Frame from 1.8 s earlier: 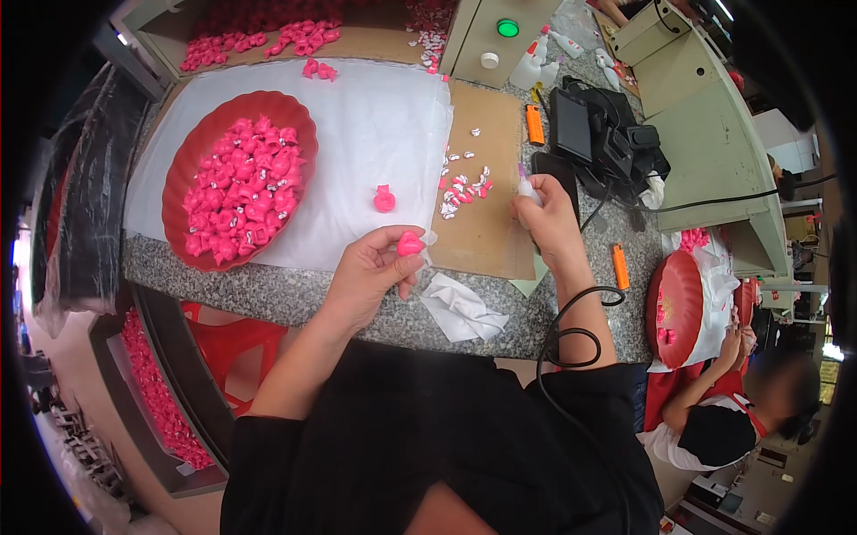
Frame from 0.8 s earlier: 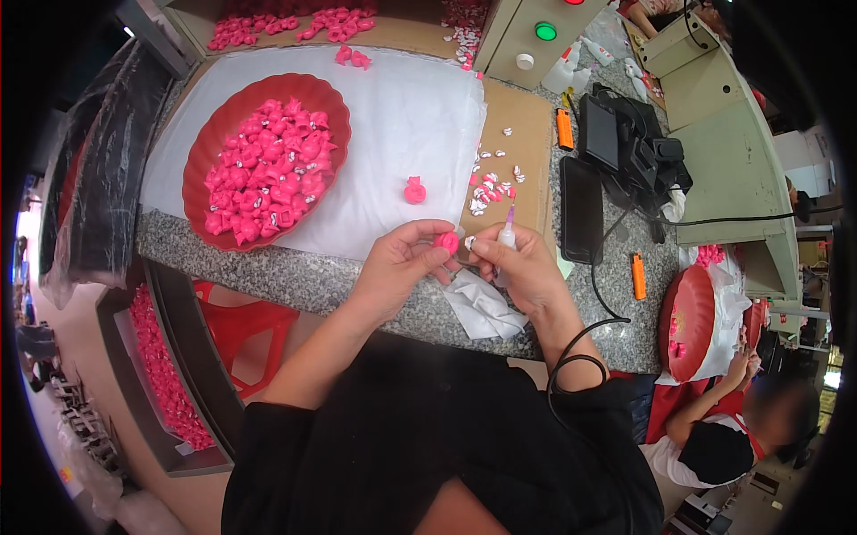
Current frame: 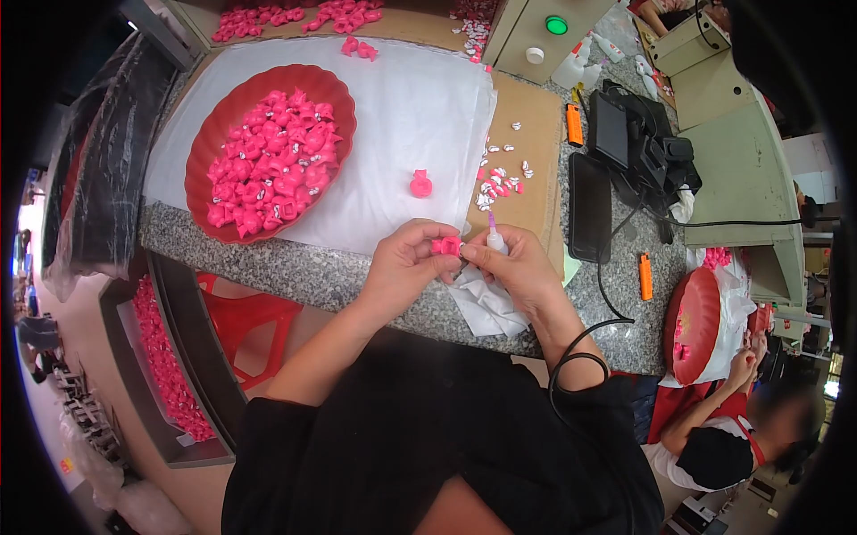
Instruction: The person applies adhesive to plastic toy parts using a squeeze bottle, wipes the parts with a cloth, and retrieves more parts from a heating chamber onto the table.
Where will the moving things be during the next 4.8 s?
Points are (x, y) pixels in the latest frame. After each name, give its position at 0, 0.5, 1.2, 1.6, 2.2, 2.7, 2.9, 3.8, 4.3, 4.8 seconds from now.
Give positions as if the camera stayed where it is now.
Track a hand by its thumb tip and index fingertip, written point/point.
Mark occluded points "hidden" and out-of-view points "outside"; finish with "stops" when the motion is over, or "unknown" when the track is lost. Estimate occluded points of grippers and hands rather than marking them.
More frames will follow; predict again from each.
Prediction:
white squeeze glue bottle: (495, 242) (490, 246) (497, 247) (510, 249) (507, 239) (529, 217) (533, 225) (516, 245) (520, 242) hidden
pink plastic toy part: (447, 246) (449, 246) (458, 243) (429, 220) hidden hidden hidden hidden hidden hidden
pink plastic toy part: (422, 186) (422, 186) (422, 186) (422, 186) (425, 185) (440, 201) (439, 207) (439, 214) stops
left hand: (455, 260)/(459, 234) (455, 253)/(460, 238) (470, 256)/(474, 233) (420, 225)/(443, 218) (418, 200)/(427, 187) (448, 216)/(447, 197) (449, 221)/(443, 199) (446, 228)/(443, 209) (445, 231)/(441, 211) (436, 230)/(442, 210)
right hand: (468, 250)/(467, 252) (469, 246)/(463, 248) (478, 245)/(476, 248) (508, 221)/(491, 234) (517, 220)/(492, 216) (535, 224)/(532, 207) (529, 229)/(531, 212) (499, 248)/(521, 234) (503, 246)/(522, 233) unknown

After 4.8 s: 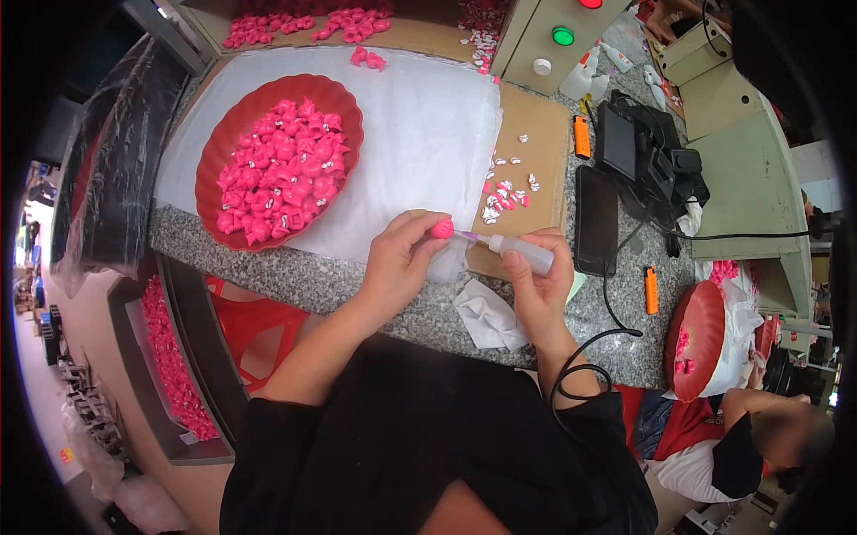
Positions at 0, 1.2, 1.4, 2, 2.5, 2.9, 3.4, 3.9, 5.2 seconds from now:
white squeeze glue bottle: hidden (527, 251) (530, 251) (562, 225) (550, 209) (536, 239) (516, 257) (504, 255) (568, 192)
pink plastic toy part: (442, 230) (447, 237) (447, 236) (442, 245) (453, 244) (462, 245) (459, 252) (457, 254) (409, 225)
tiny white toy piece: hidden hidden hidden hidden (525, 200) (500, 235) (475, 255) hidden hidden
left hand: (440, 243)/(447, 223) (441, 245)/(457, 224) (442, 244)/(457, 223) (453, 262)/(446, 245) (460, 260)/(455, 240) (459, 253)/(468, 232) (466, 262)/(470, 243) (463, 264)/(473, 247) (393, 225)/(412, 215)

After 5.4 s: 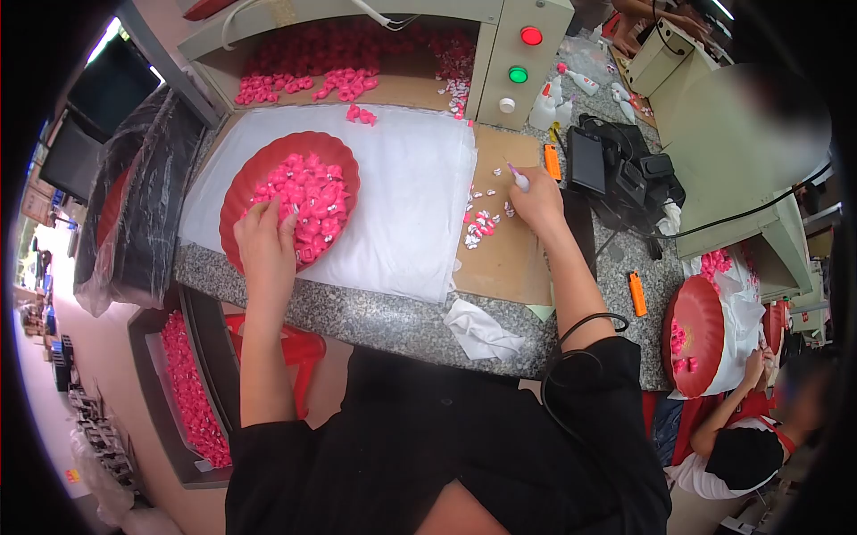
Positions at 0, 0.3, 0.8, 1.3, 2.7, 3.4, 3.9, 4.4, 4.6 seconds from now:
white squeeze glue bottle: (522, 182) (488, 171) (484, 188) (509, 202) (549, 211) (552, 209) (550, 210) (541, 213) (543, 213)
handful of pink toy parts: hidden hidden hidden hidden hidden hidden (437, 172) (409, 214) (409, 214)
pile of tiny white and pink pieces: (481, 225) (481, 225) (481, 226) (500, 234) stops
left hand: (291, 216)/(280, 198) (460, 252)/(460, 234) (462, 236)/(461, 229) (486, 238)/(481, 231) (408, 41)/(400, 29) (428, 75)/(408, 63) (448, 184)/(427, 175) (421, 164)/(399, 134) (372, 147)/(350, 101)
right hand: (515, 186)/(517, 175) (482, 178)/(484, 173) (470, 201)/(475, 195) (493, 212)/(498, 210) (523, 212)/(524, 211) (528, 205)/(527, 207) (530, 203)/(527, 206) (520, 206)/(520, 211) (521, 207)/(522, 211)

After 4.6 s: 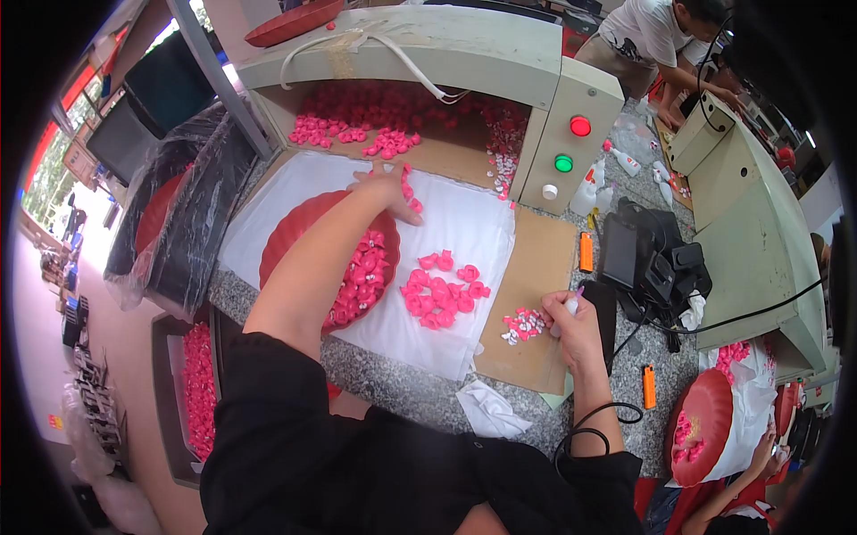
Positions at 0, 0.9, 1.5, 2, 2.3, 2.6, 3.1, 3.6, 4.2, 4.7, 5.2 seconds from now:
white squeeze glue bottle: (569, 309) (571, 308) (578, 310) (567, 314) (575, 306) (565, 303) (565, 326) (550, 357) (501, 364) (546, 359) (521, 377)
pink plastic toy part: hidden hidden hidden hidden hidden hidden hidden hidden (472, 366) (460, 347) (458, 349)
left hand: (416, 217)/(399, 166) (434, 127)/(412, 114) (430, 129)/(423, 124) unknown
right hand: (549, 302)/(550, 305) (549, 304)/(549, 307) (558, 301)/(556, 305) (560, 292)/(553, 300) (557, 293)/(556, 299) (544, 305)/(543, 311) (558, 339)/(564, 327) (548, 333)/(543, 338) (514, 362)/(501, 349) (540, 361)/(546, 348) (509, 382)/(523, 368)

